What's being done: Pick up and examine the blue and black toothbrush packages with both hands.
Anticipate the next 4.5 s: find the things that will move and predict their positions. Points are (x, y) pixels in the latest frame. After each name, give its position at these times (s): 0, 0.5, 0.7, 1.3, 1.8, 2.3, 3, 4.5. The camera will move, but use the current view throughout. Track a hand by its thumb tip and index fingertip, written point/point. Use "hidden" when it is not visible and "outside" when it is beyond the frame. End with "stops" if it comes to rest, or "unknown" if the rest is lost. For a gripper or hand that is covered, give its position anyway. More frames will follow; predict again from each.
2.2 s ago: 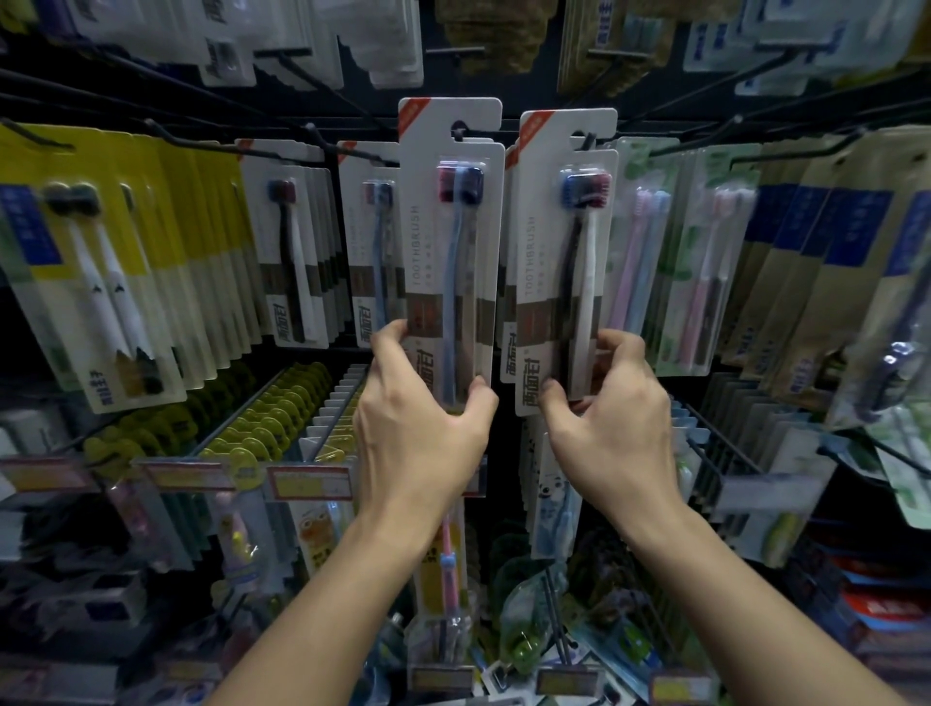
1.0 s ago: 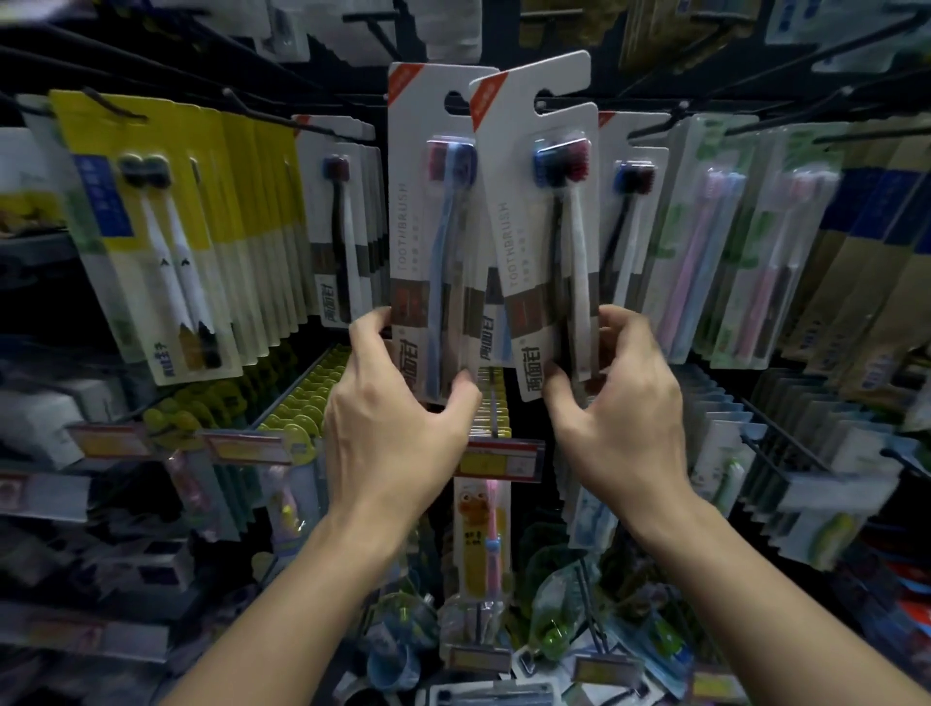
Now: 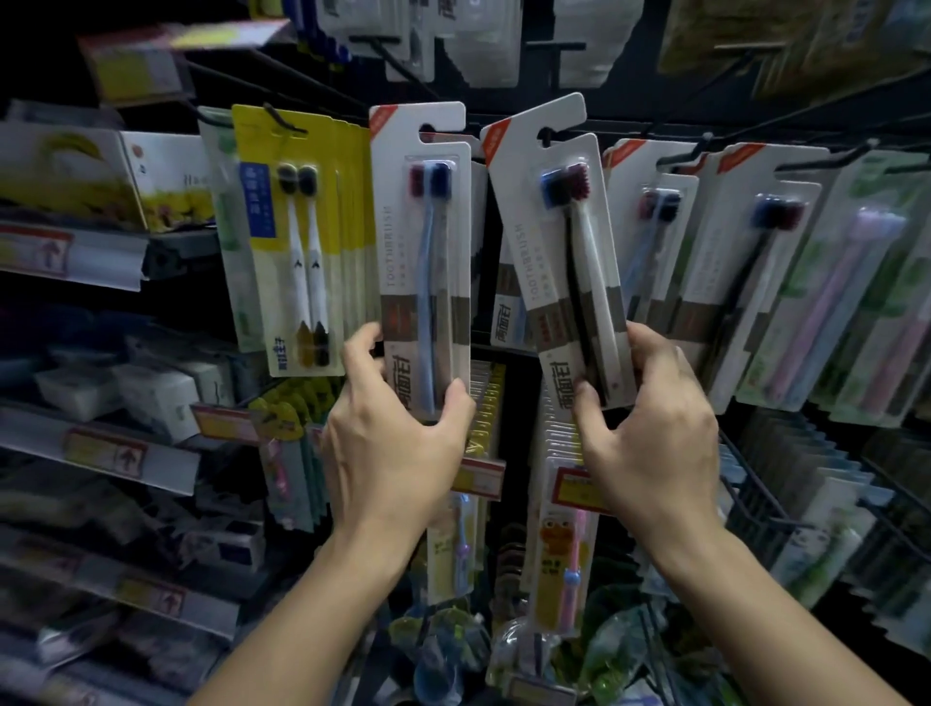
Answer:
white pack with blue and grey toothbrushes: (422, 262) (400, 258) (400, 254) (401, 262) (407, 258) (430, 244) (437, 239) (464, 237)
white pack with black and white toothbrushes: (563, 255) (556, 265) (556, 273) (548, 273) (535, 269) (524, 256) (532, 243) (556, 246)
left hand: (463, 374)/(378, 322) (444, 369)/(353, 314) (439, 365)/(347, 310) (426, 363)/(345, 305) (428, 352)/(379, 289) (445, 323)/(404, 266) (445, 322)/(405, 274) (662, 350)/(598, 298)
right hand: (586, 384)/(629, 331) (570, 379)/(614, 333) (566, 381)/(611, 335) (552, 391)/(610, 320) (507, 391)/(569, 312) (490, 360)/(555, 284) (495, 358)/(556, 298) (726, 371)/(741, 360)

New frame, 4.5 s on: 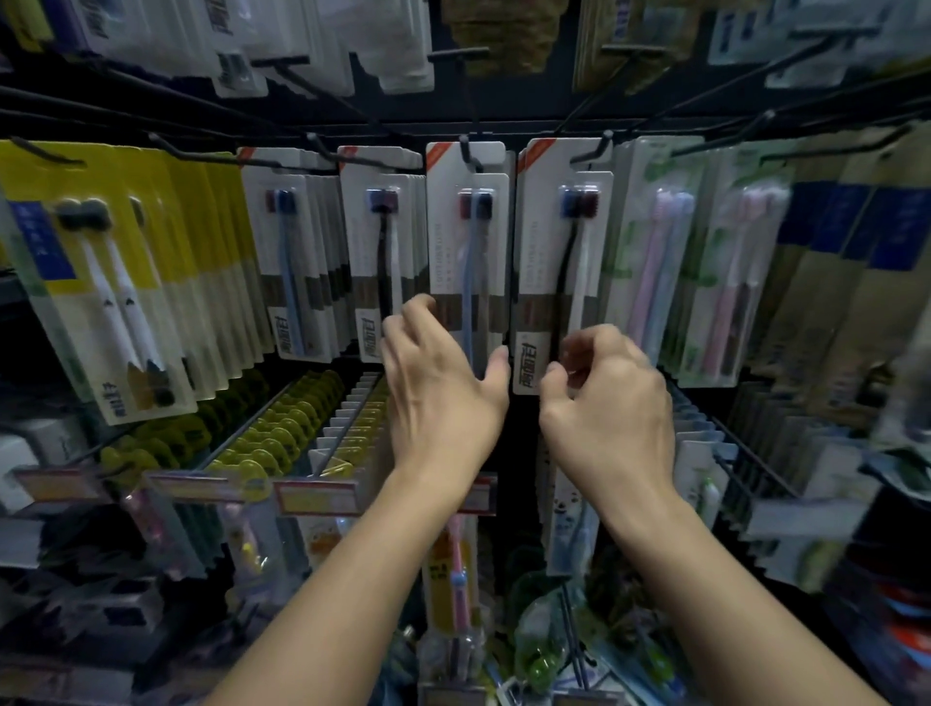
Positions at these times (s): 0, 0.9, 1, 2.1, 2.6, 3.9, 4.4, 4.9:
white pack with blue and grey toothbrushes: (468, 262) (468, 263) (469, 264) (464, 274) (460, 267) (450, 262) (379, 253) (257, 260)
white pack with black and white toothbrushes: (563, 266) (562, 263) (563, 264) (570, 275) (573, 271) (580, 262) (528, 261) (419, 267)
left hand: (501, 345)/(432, 302) (496, 353)/(422, 308) (496, 353)/(424, 308) (493, 371)/(412, 313) (482, 377)/(407, 321) (478, 384)/(397, 323) (424, 382)/(335, 324) (328, 384)/(229, 335)
right hand: (554, 358)/(570, 345) (536, 361)/(599, 315) (540, 361)/(599, 315) (553, 374)/(614, 318) (553, 381)/(612, 326) (552, 390)/(616, 318) (507, 396)/(564, 322) (433, 405)/(477, 330)

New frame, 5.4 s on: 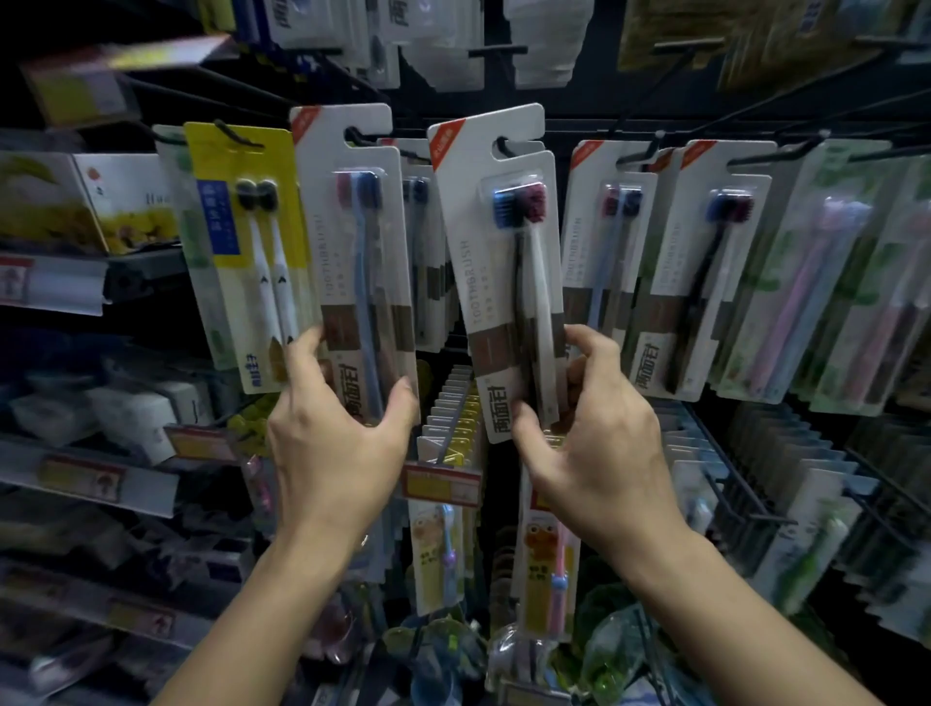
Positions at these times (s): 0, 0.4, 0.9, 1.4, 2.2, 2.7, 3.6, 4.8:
white pack with blue and grey toothbrushes: (356, 268) (350, 262) (338, 251) (347, 258) (369, 263) (393, 250) (405, 245) (418, 244)
white pack with black and white toothbrushes: (508, 274) (499, 269) (501, 279) (500, 279) (498, 274) (497, 260) (502, 251) (514, 251)
left hand: (408, 375)/(318, 328) (392, 368)/(299, 314) (383, 358)/(286, 307) (384, 363)/(295, 311) (388, 343)/(339, 285) (413, 330)/(371, 276) (410, 330)/(394, 320) (596, 343)/(538, 314)
right hand: (519, 407)/(566, 334) (499, 392)/(555, 321) (496, 392)/(556, 324) (493, 392)/(555, 325) (481, 379)/(533, 303) (477, 346)/(534, 274) (488, 357)/(511, 330) (686, 363)/(743, 327)

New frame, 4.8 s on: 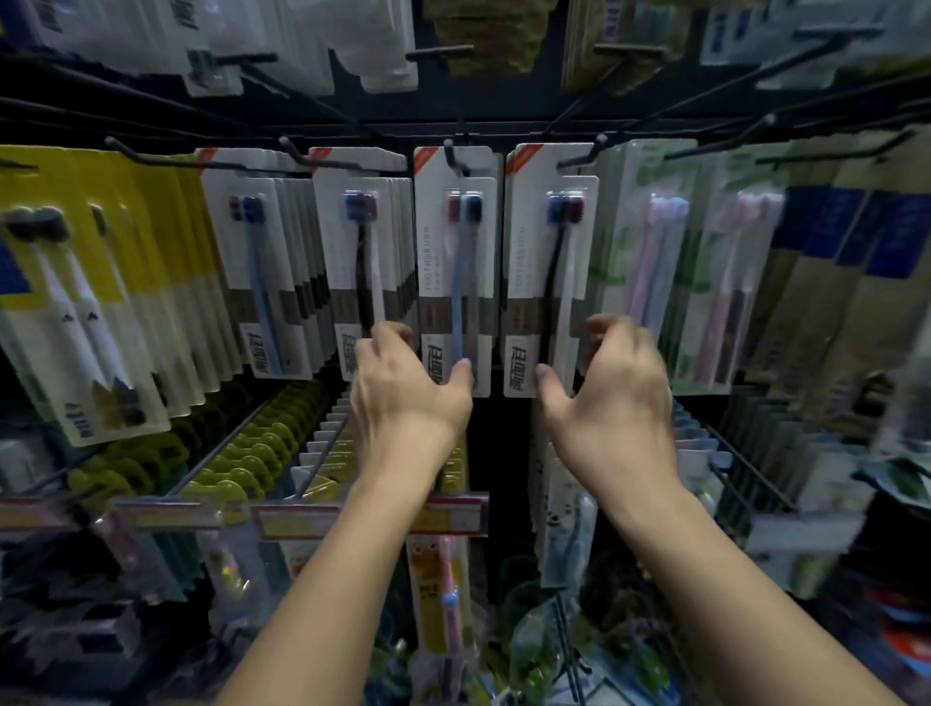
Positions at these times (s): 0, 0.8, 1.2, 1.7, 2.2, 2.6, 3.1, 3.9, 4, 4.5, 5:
white pack with blue and grey toothbrushes: (457, 268) (456, 266) (456, 270) (455, 283) (450, 277) (450, 277) (445, 279) (440, 279) (438, 279) (437, 270) (425, 256)
white pack with black and white toothbrushes: (550, 271) (552, 267) (555, 274) (558, 285) (553, 283) (557, 281) (562, 280) (566, 281) (565, 283) (574, 272) (551, 263)
left hand: (460, 352)/(402, 326) (489, 351)/(415, 317) (485, 356)/(408, 312) (486, 362)/(398, 301) (480, 374)/(392, 301) (478, 379)/(395, 309) (474, 388)/(392, 316) (465, 399)/(387, 326) (463, 397)/(385, 327) (460, 397)/(380, 319) (452, 392)/(365, 315)
right hand: (543, 364)/(593, 324) (532, 366)/(594, 299) (541, 374)/(597, 317) (552, 377)/(614, 307) (542, 378)/(607, 314) (544, 383)/(606, 322) (545, 385)/(610, 321) (548, 394)/(609, 330) (546, 398)/(606, 334) (544, 397)/(606, 335) (518, 401)/(575, 332)

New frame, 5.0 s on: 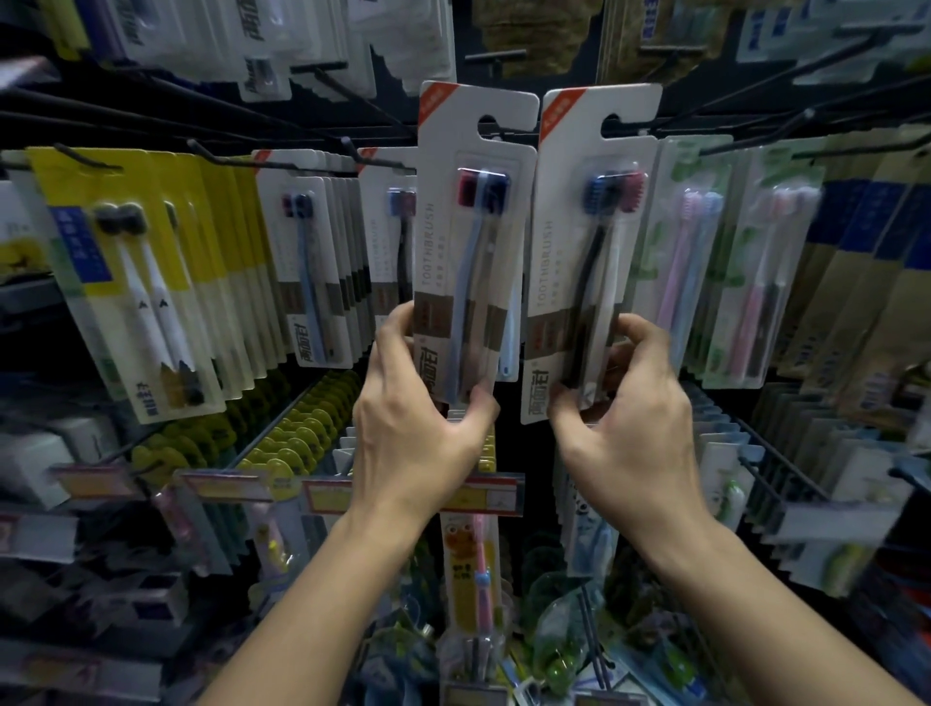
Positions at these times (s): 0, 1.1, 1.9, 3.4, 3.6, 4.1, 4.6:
white pack with blue and grey toothbrushes: (470, 247) (269, 244) (234, 259) (254, 285) (261, 282) (285, 268) (288, 266)
white pack with black and white toothbrushes: (589, 255) (405, 259) (381, 266) (376, 287) (376, 284) (387, 271) (386, 264)
left hand: (491, 378)/(410, 304) (345, 365)/(245, 318) (312, 370)/(206, 317) (300, 374)/(240, 318) (299, 364)/(245, 308) (315, 349)/(267, 295) (310, 354)/(257, 295)
right hand: (554, 388)/(610, 322) (415, 398)/(461, 321) (395, 389)/(448, 316) (372, 398)/(416, 326) (367, 389)/(418, 318) (379, 371)/(424, 290) (392, 377)/(419, 317)

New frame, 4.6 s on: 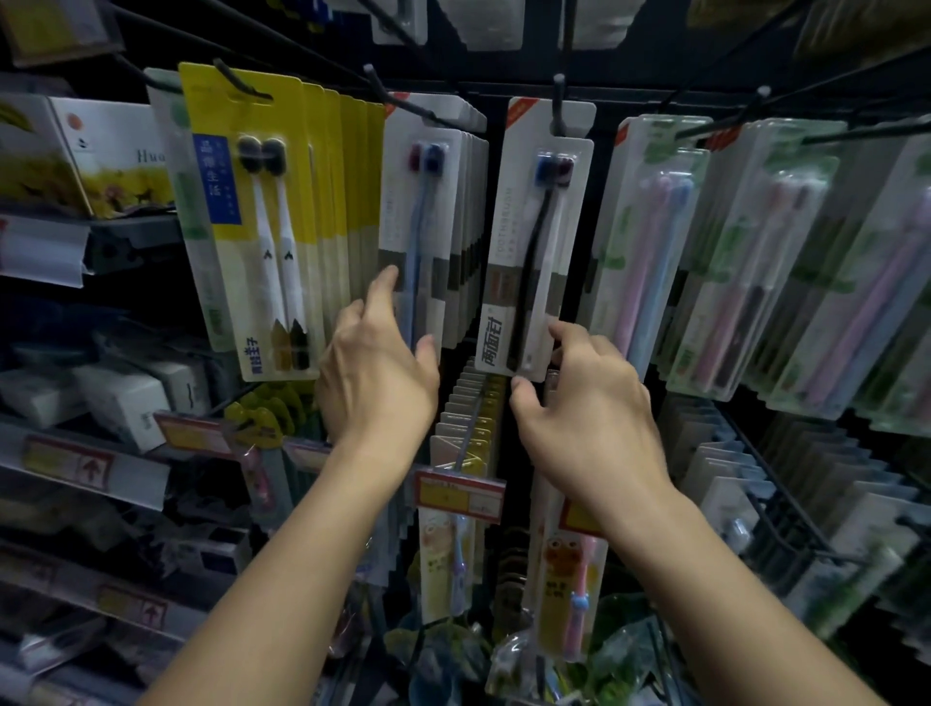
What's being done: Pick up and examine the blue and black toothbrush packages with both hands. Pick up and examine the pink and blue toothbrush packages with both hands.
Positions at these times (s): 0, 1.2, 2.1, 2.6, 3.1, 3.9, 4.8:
white pack with blue and grey toothbrushes: (419, 229) (447, 225) stops
white pack with black and white toothbrushes: (534, 239) (567, 242) stops
green pack with pink and blue toothbrushes: (644, 253) (644, 253) (651, 250) (663, 249) (675, 261) (675, 261) (691, 274)
green pack with pink and grey toothbrushes: (755, 259) (755, 259) (744, 259) (764, 269) (777, 280) (775, 279) (772, 292)
left hand: (424, 330)/(379, 258) (645, 361)/(633, 331) (667, 382)/(664, 324) (663, 379)/(660, 356) (695, 359)/(638, 351) (679, 369)/(631, 360) (700, 378)/(646, 373)
right hand: (521, 368)/(555, 304) (712, 410)/(737, 362) (675, 409)/(699, 347) (702, 413)/(720, 380) (744, 387)/(819, 359) (763, 391)/(826, 361) (769, 402)/(826, 371)

